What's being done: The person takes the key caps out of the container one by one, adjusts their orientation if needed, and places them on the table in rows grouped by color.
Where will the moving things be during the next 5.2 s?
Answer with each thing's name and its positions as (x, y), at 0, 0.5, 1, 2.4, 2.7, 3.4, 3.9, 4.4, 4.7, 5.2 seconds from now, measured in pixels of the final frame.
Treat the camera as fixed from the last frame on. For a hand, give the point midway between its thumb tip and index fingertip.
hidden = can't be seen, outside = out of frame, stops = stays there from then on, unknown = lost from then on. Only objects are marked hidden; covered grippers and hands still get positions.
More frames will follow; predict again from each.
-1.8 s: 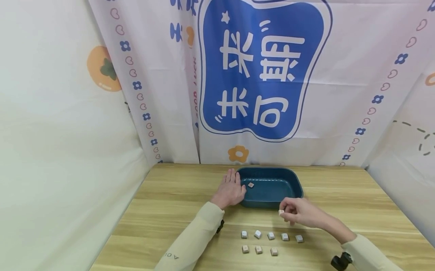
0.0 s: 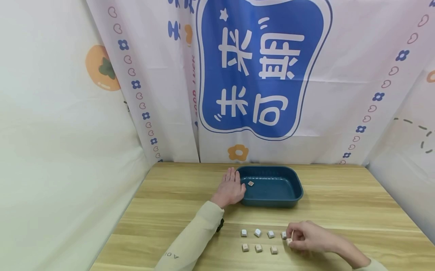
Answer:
pale pink key cap: (289, 241) (288, 247) (288, 249) stops
right hand: (283, 242) (280, 247) (280, 249) (277, 223) (275, 216) (268, 203) (262, 194) (257, 186) (255, 182) (251, 182)

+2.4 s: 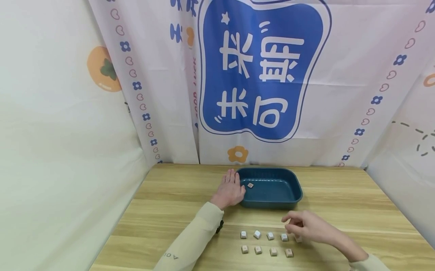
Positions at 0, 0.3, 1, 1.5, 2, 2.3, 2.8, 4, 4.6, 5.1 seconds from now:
right hand: (277, 224) (274, 217) (268, 205) (262, 195) (257, 188) (255, 184) (251, 183) (243, 184) stops

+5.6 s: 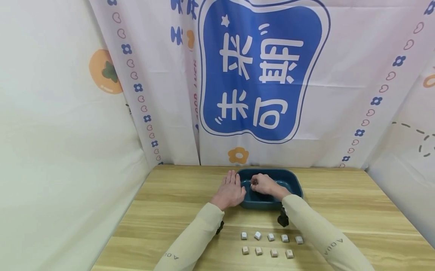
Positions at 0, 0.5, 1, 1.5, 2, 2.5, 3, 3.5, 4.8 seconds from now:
pale pink key cap: (252, 184) (256, 183) (258, 183) (261, 184) (268, 186) (277, 189) (285, 199) (291, 212) (302, 241)
right hand: (245, 186) (249, 184) (250, 182) (253, 184) (260, 186) (269, 190) (277, 199) (284, 212) (296, 242)

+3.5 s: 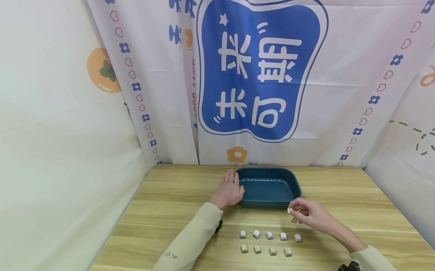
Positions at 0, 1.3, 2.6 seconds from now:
pale pink key cap: (290, 211) (300, 240) (304, 251)
right hand: (283, 211) (295, 240) (297, 244)

